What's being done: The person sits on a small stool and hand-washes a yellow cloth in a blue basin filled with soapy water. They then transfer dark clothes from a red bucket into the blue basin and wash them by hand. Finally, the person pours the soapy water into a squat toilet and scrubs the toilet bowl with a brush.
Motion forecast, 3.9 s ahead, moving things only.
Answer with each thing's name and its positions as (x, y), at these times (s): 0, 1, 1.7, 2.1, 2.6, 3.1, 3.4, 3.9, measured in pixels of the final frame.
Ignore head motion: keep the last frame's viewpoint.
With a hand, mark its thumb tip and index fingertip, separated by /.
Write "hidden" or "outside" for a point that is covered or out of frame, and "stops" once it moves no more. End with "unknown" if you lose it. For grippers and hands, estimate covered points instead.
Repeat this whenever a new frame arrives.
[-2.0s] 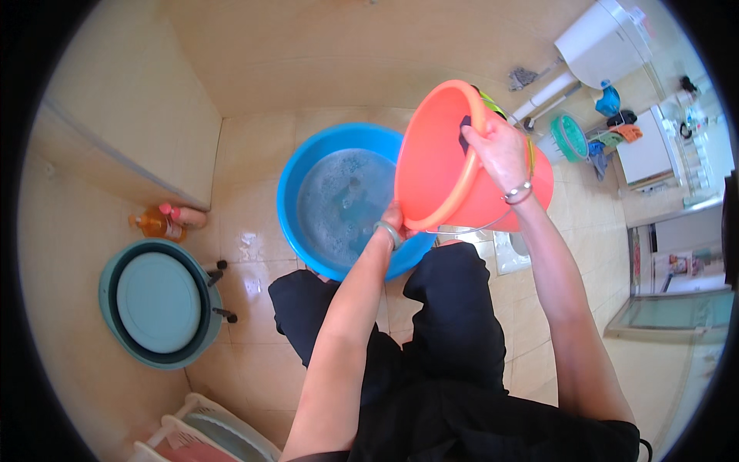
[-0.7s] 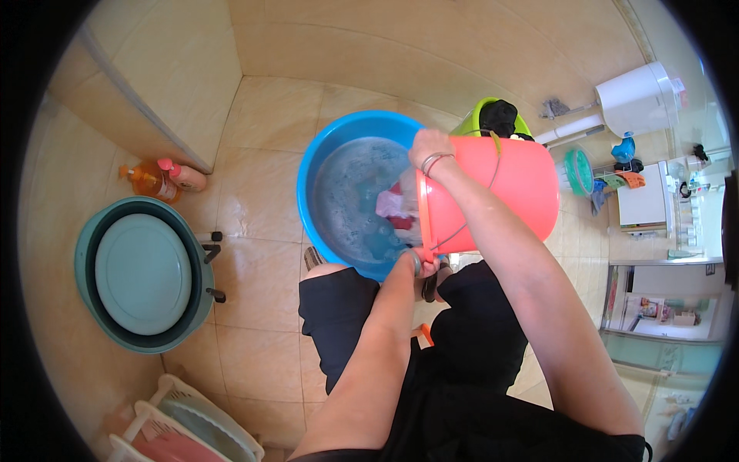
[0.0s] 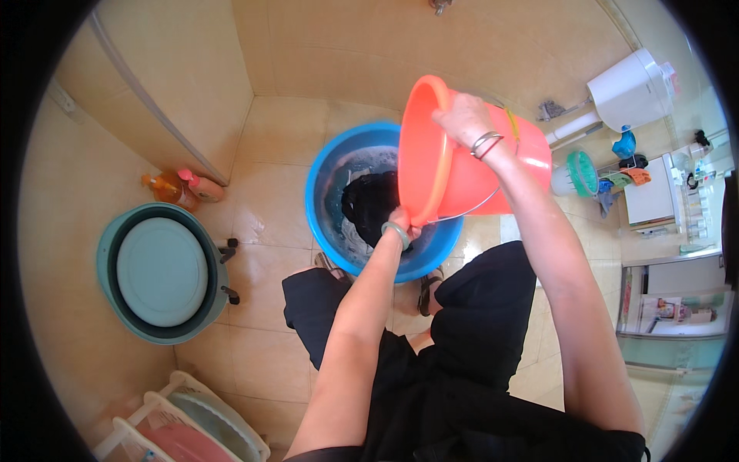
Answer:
red plastic bucket: (464, 156) (259, 112) (239, 159) (267, 146) stops
gray garment: hidden hidden hidden (353, 250) (353, 250) (365, 207) (373, 220) (405, 186)
black garment with white drawstring: (372, 204) (372, 204) (373, 209) (368, 228) (386, 249) (404, 242) (390, 247) (390, 247)
left hand: (411, 201)/(418, 205) (232, 149)/(217, 145) (210, 191)/(206, 193) (313, 189)/(303, 162) (378, 245)/(384, 214) (399, 239)/(408, 234) (408, 241)/(418, 230) (364, 205)/(360, 202)
right hand: (435, 113)/(450, 120) (387, 152)/(383, 155) (391, 196)/(394, 174) (386, 226)/(379, 213) (398, 240)/(390, 221) (385, 198)/(380, 186) (390, 212)/(389, 208) (441, 183)/(430, 183)

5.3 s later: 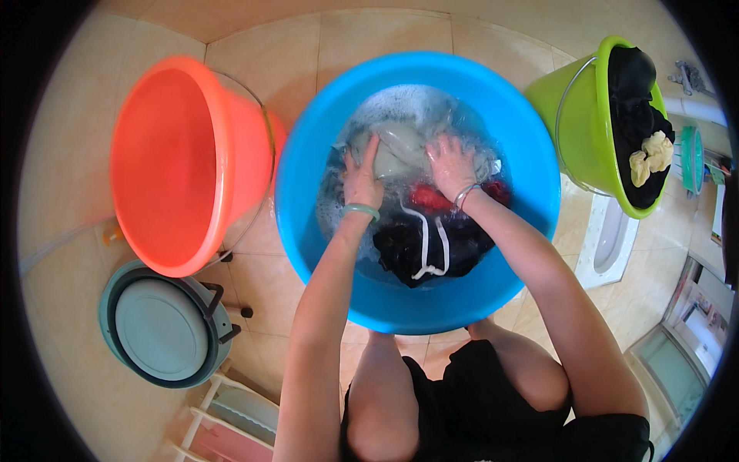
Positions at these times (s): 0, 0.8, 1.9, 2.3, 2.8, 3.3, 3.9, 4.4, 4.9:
gray garment: (398, 147) (401, 182) (358, 171) (380, 183) (397, 197) (378, 189) (372, 193) (389, 190) (373, 187)
left hand: (379, 183)/(376, 140) (369, 164)/(396, 156) (331, 173)/(359, 156) (349, 170)/(371, 163) (365, 179)/(365, 174) (349, 185)/(350, 171) (343, 167)/(359, 154) (355, 181)/(354, 181) (362, 199)/(344, 176)
right hand: (427, 165)/(429, 138) (353, 259)/(363, 240) (365, 193)/(372, 184) (338, 273)/(349, 254) (403, 149)/(408, 150) (399, 159)/(395, 143) (330, 269)/(342, 249) (398, 143)/(408, 135) (397, 160)/(399, 140)

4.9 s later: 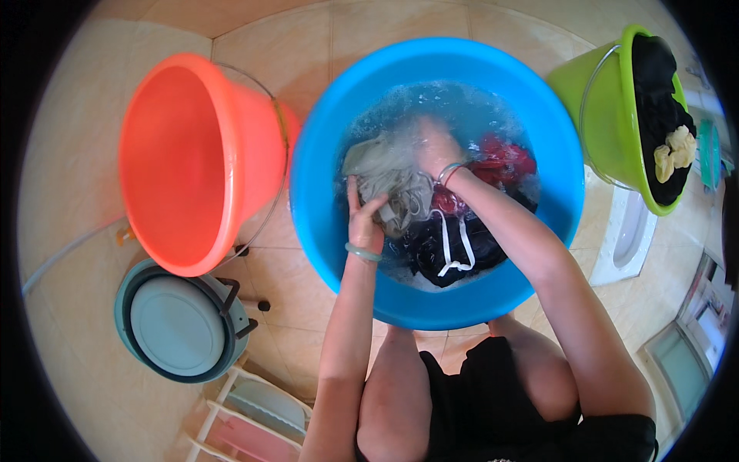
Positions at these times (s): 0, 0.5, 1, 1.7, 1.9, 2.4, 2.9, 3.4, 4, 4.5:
gray garment: (388, 179) (387, 198) (394, 197) (369, 178) (392, 194) (393, 188) (403, 188) (387, 184) (391, 194) (389, 185)
left hand: (377, 192)/(358, 169) (360, 165)/(373, 147) (359, 181)/(370, 175) (339, 181)/(364, 164) (348, 168)/(364, 147) (361, 175)/(369, 156) (369, 176)/(369, 169) (355, 187)/(355, 175) (343, 166)/(368, 152) (348, 186)/(359, 175)
right hand: (412, 150)/(412, 129) (372, 283)/(357, 262) (389, 166)/(390, 151) (369, 181)/(376, 167) (370, 288)/(379, 267) (353, 238)/(362, 226) (411, 136)/(416, 123) (396, 146)/(398, 129) (350, 269)/(358, 254) (398, 134)/(404, 122)

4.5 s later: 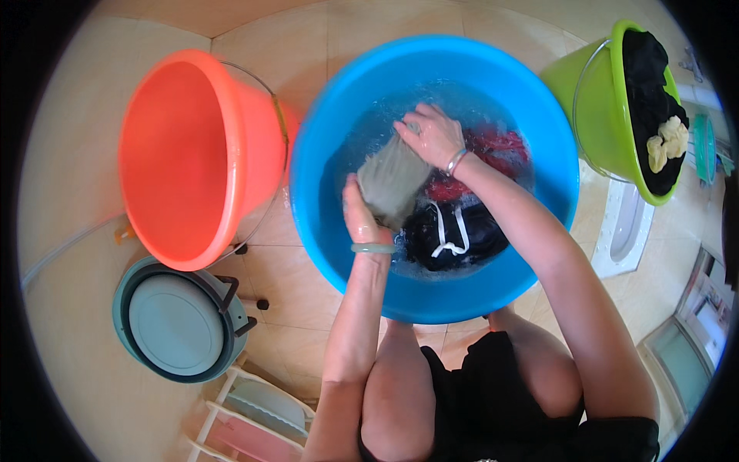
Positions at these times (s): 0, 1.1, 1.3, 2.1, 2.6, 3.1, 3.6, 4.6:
gray garment: (393, 179) (389, 182) (375, 177) (376, 173) (409, 176) (430, 182) (415, 186) (153, 140)
dark red garment: (487, 156) (487, 156) (487, 156) (487, 156) (487, 156) (487, 156) (487, 156) (454, 148)
left hand: (352, 178)/(363, 169) (348, 153)/(375, 139) (352, 172)/(371, 159) (360, 192)/(348, 187) (375, 194)/(392, 176) (408, 185)/(431, 174) (440, 187)/(421, 174) (137, 251)/(160, 185)
right hand: (402, 130)/(408, 118) (352, 253)/(364, 244) (357, 216)/(368, 216) (405, 138)/(408, 123) (483, 162)/(464, 138) (455, 161)/(453, 132) (447, 155)/(425, 157) (445, 131)/(446, 120)

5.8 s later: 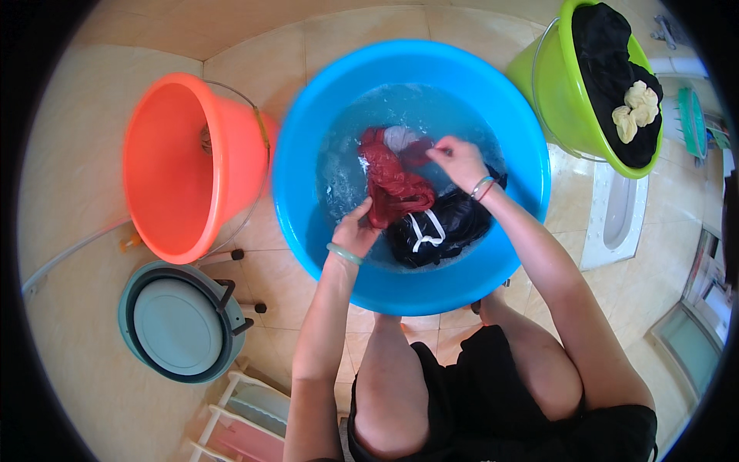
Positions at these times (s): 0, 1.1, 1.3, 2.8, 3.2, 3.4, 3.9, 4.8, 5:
dark red garment: (393, 176) (387, 164) (370, 161) (372, 168) (387, 185) (383, 182) (384, 173) (382, 191) (397, 202)
left hand: (368, 196)/(367, 189) (362, 196)/(341, 172) (344, 178)/(357, 161) (355, 161)/(382, 154) (362, 160)/(385, 156) (354, 183)/(375, 173) (353, 180)/(349, 168) (350, 177)/(373, 179) (368, 180)/(380, 180)
right hand: (429, 153)/(440, 152) (414, 167)/(418, 134) (378, 182)/(377, 165) (378, 200)/(380, 185) (340, 223)/(357, 218) (353, 199)/(362, 201) (414, 162)/(417, 145) (346, 216)/(357, 215) (392, 166)/(399, 169)

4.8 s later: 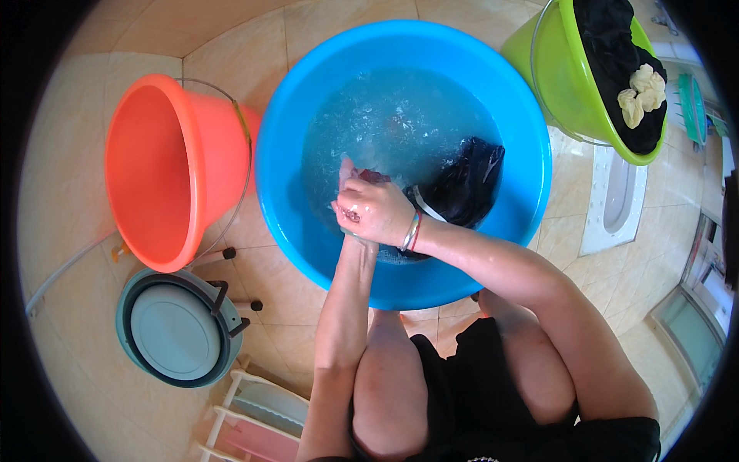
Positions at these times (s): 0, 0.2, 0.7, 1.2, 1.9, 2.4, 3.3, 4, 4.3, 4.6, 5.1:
dark red garment: (372, 182) (390, 192) (391, 166) (373, 184) (371, 158) (361, 187) (392, 140) (371, 174) (372, 164) (390, 172) (386, 151)
left hand: (338, 168)/(363, 168) (358, 169)/(371, 168) (349, 163)/(370, 154) (353, 162)/(367, 152) (332, 169)/(356, 163) (344, 160)/(365, 161) (351, 174)/(341, 171) (349, 141)/(369, 135) (341, 167)/(362, 161) (354, 159)/(364, 153) (357, 157)/(365, 151)
right hand: (336, 210)/(348, 209) (383, 154)/(391, 156) (418, 153)/(414, 131) (339, 256)/(350, 242) (410, 153)/(405, 128) (363, 251)/(353, 240) (421, 137)/(435, 131) (345, 259)/(353, 245) (334, 215)/(343, 210) (400, 132)/(408, 133) (405, 166)/(407, 136)

